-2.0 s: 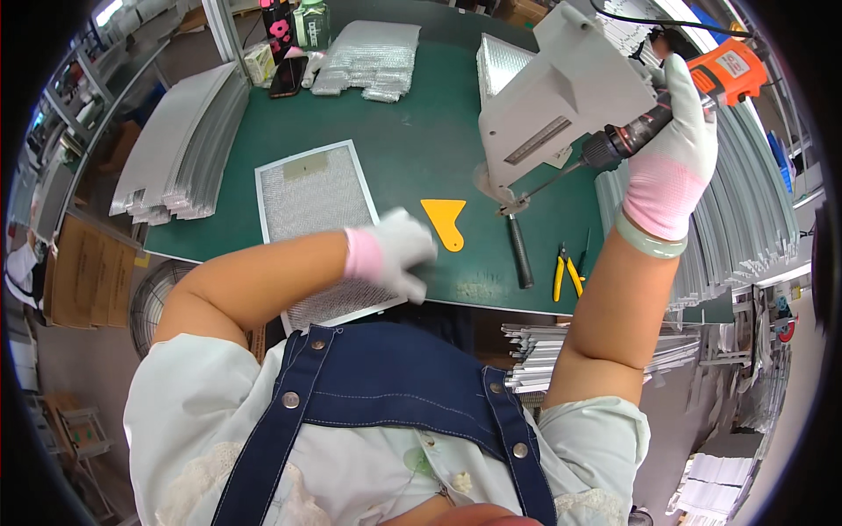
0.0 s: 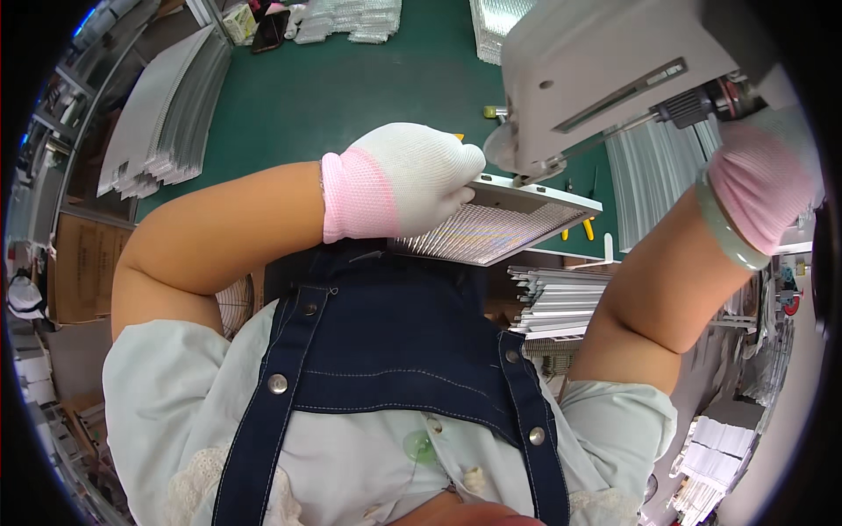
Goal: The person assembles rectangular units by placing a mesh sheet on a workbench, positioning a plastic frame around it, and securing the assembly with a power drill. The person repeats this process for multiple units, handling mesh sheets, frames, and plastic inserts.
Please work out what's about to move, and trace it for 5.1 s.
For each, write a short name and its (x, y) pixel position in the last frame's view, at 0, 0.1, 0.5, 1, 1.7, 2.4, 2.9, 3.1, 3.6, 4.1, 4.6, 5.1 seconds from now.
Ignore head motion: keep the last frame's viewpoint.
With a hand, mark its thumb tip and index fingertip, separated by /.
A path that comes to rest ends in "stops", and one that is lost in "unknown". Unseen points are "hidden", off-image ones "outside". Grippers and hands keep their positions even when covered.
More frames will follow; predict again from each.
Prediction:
framed mesh filter panel: (480, 221) (480, 220) (484, 225) (486, 234) (475, 187) (686, 45) hidden (781, 108) hidden hidden hidden hidden
orange power screwdriver with screw feeder: hidden (627, 83) (618, 71) (598, 64) (640, 11) (706, 10) hidden hidden hidden hidden hidden hidden
fine notched mesh sheet: (147, 112) (147, 112) (147, 112) (147, 112) (147, 112) (147, 112) (147, 112) (147, 112) (147, 112) (138, 106) (326, 65) (350, 130)
yellow plastic scraper: (458, 137) (458, 137) (458, 137) (458, 137) (458, 137) (458, 137) (458, 137) (458, 137) (458, 137) (458, 137) (479, 132) (487, 140)
left hand: (462, 189)/(452, 176) (464, 186)/(454, 171) (469, 200)/(453, 183) (483, 206)/(469, 195) (416, 138)/(439, 113) (469, 212)/(519, 175) (336, 144)/(349, 92) (279, 140)/(284, 92) (109, 179)/(101, 170) (106, 177)/(99, 160) (278, 172)/(260, 149) (327, 15)/(304, 18)

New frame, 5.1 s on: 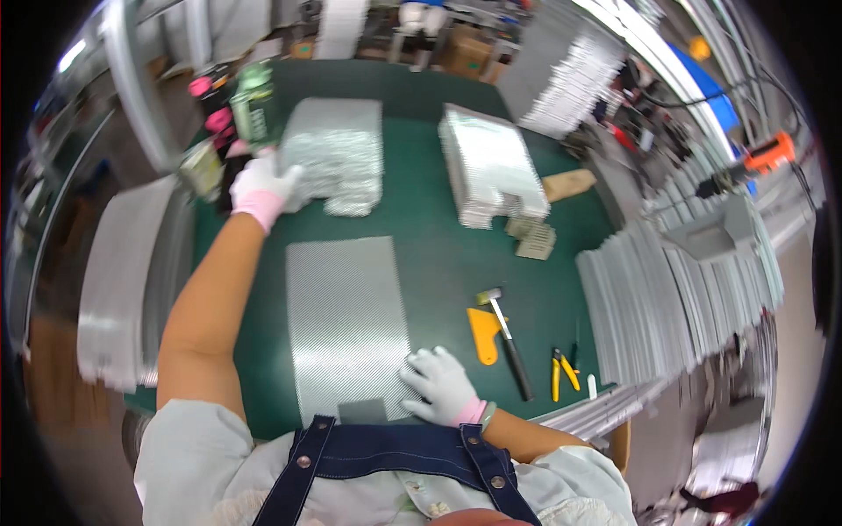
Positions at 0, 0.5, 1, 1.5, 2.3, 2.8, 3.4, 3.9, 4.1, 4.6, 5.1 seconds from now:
coarse notched mesh sheet: (333, 147) (332, 130) (335, 143) (335, 136) (422, 246) (357, 334) (354, 337) (353, 337) (349, 337) stops
left hand: (306, 173)/(279, 169) (288, 112)/(282, 112) (293, 130)/(286, 130) (287, 135)/(294, 125) (315, 336)/(293, 275) (318, 366)/(287, 340) (322, 355)/(294, 335) (320, 358)/(291, 335) (321, 359)/(313, 327) (335, 365)/(320, 338) (334, 367)/(319, 341)
right hand: (409, 404)/(407, 373) (406, 404)/(404, 373) (412, 402)/(411, 373) (408, 402)/(407, 372) (507, 343)/(463, 303) (415, 365)/(437, 333) (401, 354)/(425, 322) (401, 356)/(428, 325) (402, 362)/(423, 329) (487, 177)/(506, 177) (510, 142)/(543, 145)

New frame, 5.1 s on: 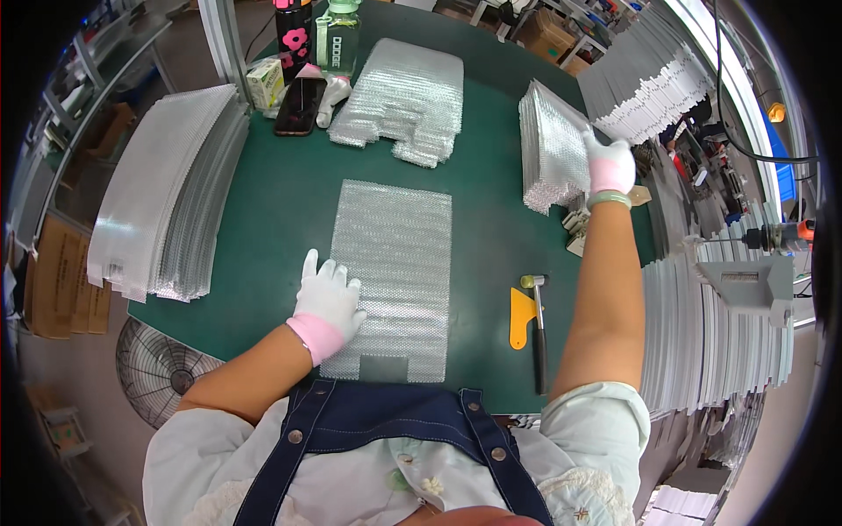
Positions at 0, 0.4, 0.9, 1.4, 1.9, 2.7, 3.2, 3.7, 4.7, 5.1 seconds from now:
shiny notched mesh sheet: (563, 138) (609, 118) (579, 151) (402, 168) (408, 271) (389, 278) (393, 276) (391, 285) (388, 273) (388, 273)
stack of gray plastic inserts: (576, 230) (576, 230) (576, 230) (576, 230) (576, 230) (576, 230) (576, 230) (576, 230) (566, 224) (582, 270)
left hand: (361, 314)/(351, 285) (362, 313)/(349, 288) (361, 307)/(347, 289) (465, 337)/(462, 243) (348, 322)/(319, 288) (350, 312)/(321, 294) (348, 307)/(328, 299) (354, 386)/(354, 356) (348, 376)/(348, 360) (347, 373)/(348, 358)
right hand: (584, 133)/(613, 146) (667, 148)/(682, 164) (606, 193)/(630, 188) (474, 342)/(520, 302) (441, 343)/(475, 308) (419, 323)/(459, 298) (420, 321)/(443, 316) (399, 384)/(418, 360) (557, 233)/(585, 218) (574, 286)/(597, 266)

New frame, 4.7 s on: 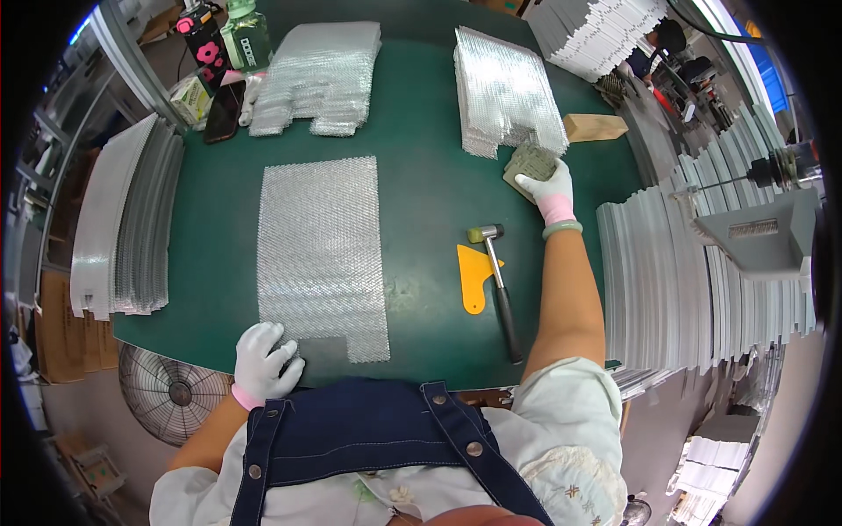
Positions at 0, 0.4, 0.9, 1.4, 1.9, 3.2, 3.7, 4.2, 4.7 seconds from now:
shiny notched mesh sheet: (321, 252) (321, 252) (321, 252) (321, 252) (329, 291) (343, 288) (339, 293) (331, 292) (330, 275)
stack of gray plastic inserts: (529, 168) (548, 215) (554, 269) (539, 266) stops
gray plastic insert: hidden hidden hidden (538, 292) (565, 282) (342, 395) (337, 391) stops
left hand: (297, 363)/(291, 346) (297, 360)/(291, 345) (294, 347)/(289, 336) (295, 349)/(290, 338) (299, 381)/(294, 371) (302, 370)/(315, 365) (302, 377)/(318, 371) (307, 387)/(322, 383) (294, 368)/(309, 369)
right hand: (518, 179)/(550, 158) (540, 234)/(567, 208) (544, 273)/(580, 259) (554, 284)/(569, 263) (558, 297)/(567, 288) (352, 396)/(347, 383) (348, 391)/(343, 383) (351, 405)/(351, 385) (358, 385)/(347, 380)

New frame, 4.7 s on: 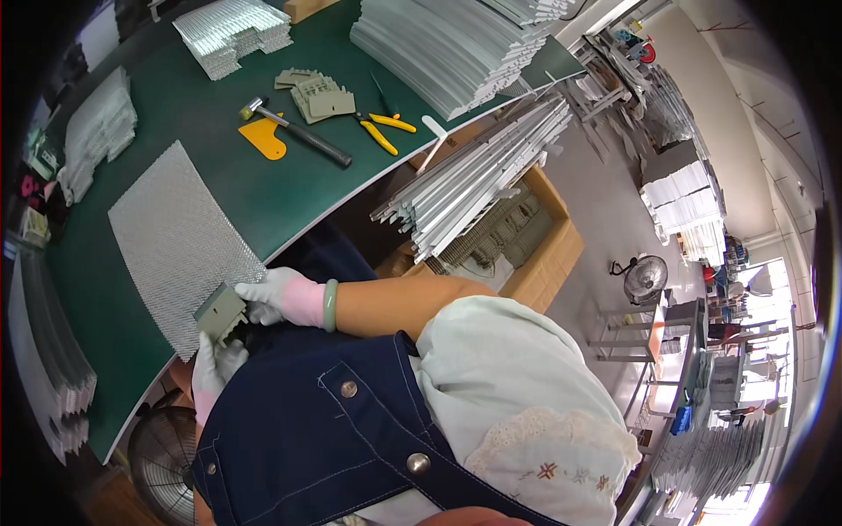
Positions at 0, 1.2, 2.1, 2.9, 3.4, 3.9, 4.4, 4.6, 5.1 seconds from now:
shiny notched mesh sheet: (178, 243) (184, 233) (197, 251) (196, 253) (195, 249) (174, 223) stops
gray plastic insert: (220, 312) (201, 314) (215, 327) (210, 334) (201, 333) (198, 270) stops
left hand: (199, 336)/(217, 332) (222, 268)/(195, 233) (221, 278)/(212, 245) (229, 285)/(212, 247) (222, 283)/(206, 239) (219, 304)/(213, 254) (235, 322)/(221, 276) (238, 329)/(223, 289) (222, 344)/(205, 308)
right hand: (237, 290)/(236, 302) (226, 285)/(231, 312) (250, 300)/(250, 319) (246, 296)/(249, 319) (243, 310)/(247, 325) (431, 215)/(425, 213) (432, 227)/(426, 226) (427, 234)/(422, 231) (416, 241)/(408, 235)

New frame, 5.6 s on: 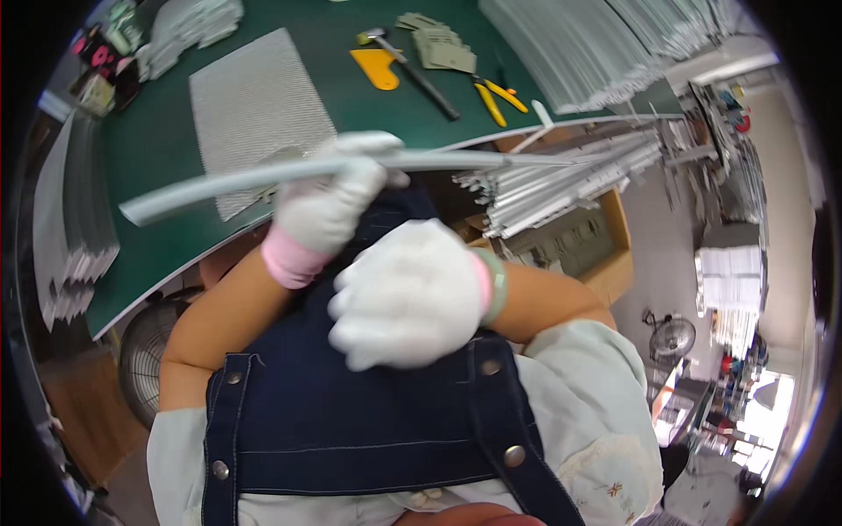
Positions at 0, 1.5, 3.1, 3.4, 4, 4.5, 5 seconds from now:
shiny notched mesh sheet: (258, 116) (258, 116) (258, 116) (261, 162) stops
bendable silver frame strip: (375, 162) (304, 280) (309, 271) (314, 270) (316, 269) stops
left hand: (367, 168)/(387, 154) (227, 264)/(223, 274) (243, 266)/(251, 256) (240, 257)/(247, 242) (245, 256)/(248, 242) (249, 255)/(254, 240) (252, 255)/(258, 242)
right hand: (347, 334)/(339, 307) (345, 216)/(363, 173) (353, 212)/(356, 214) (355, 214)/(352, 213) (356, 211)/(360, 212) (363, 196)/(364, 199) (359, 192)/(361, 198)

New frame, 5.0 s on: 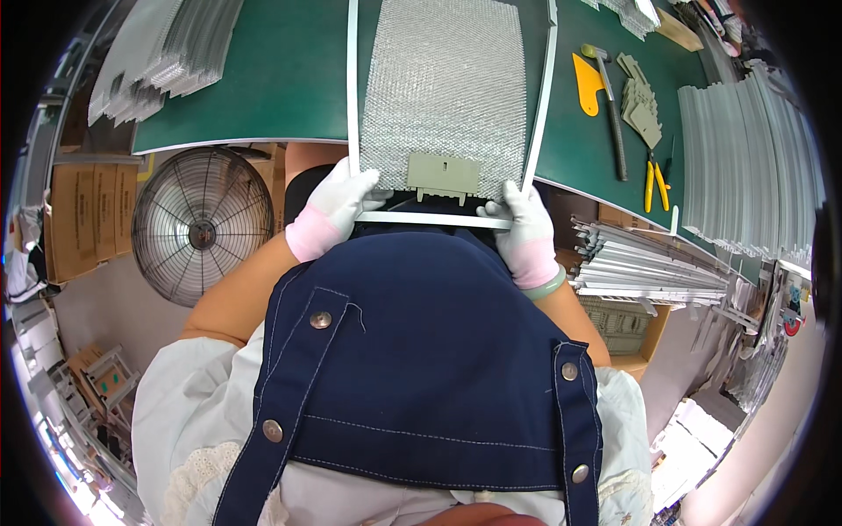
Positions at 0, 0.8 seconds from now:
left hand: (373, 169)/(381, 159) (373, 150)/(376, 140)
right hand: (513, 180)/(508, 185) (520, 168)/(508, 162)

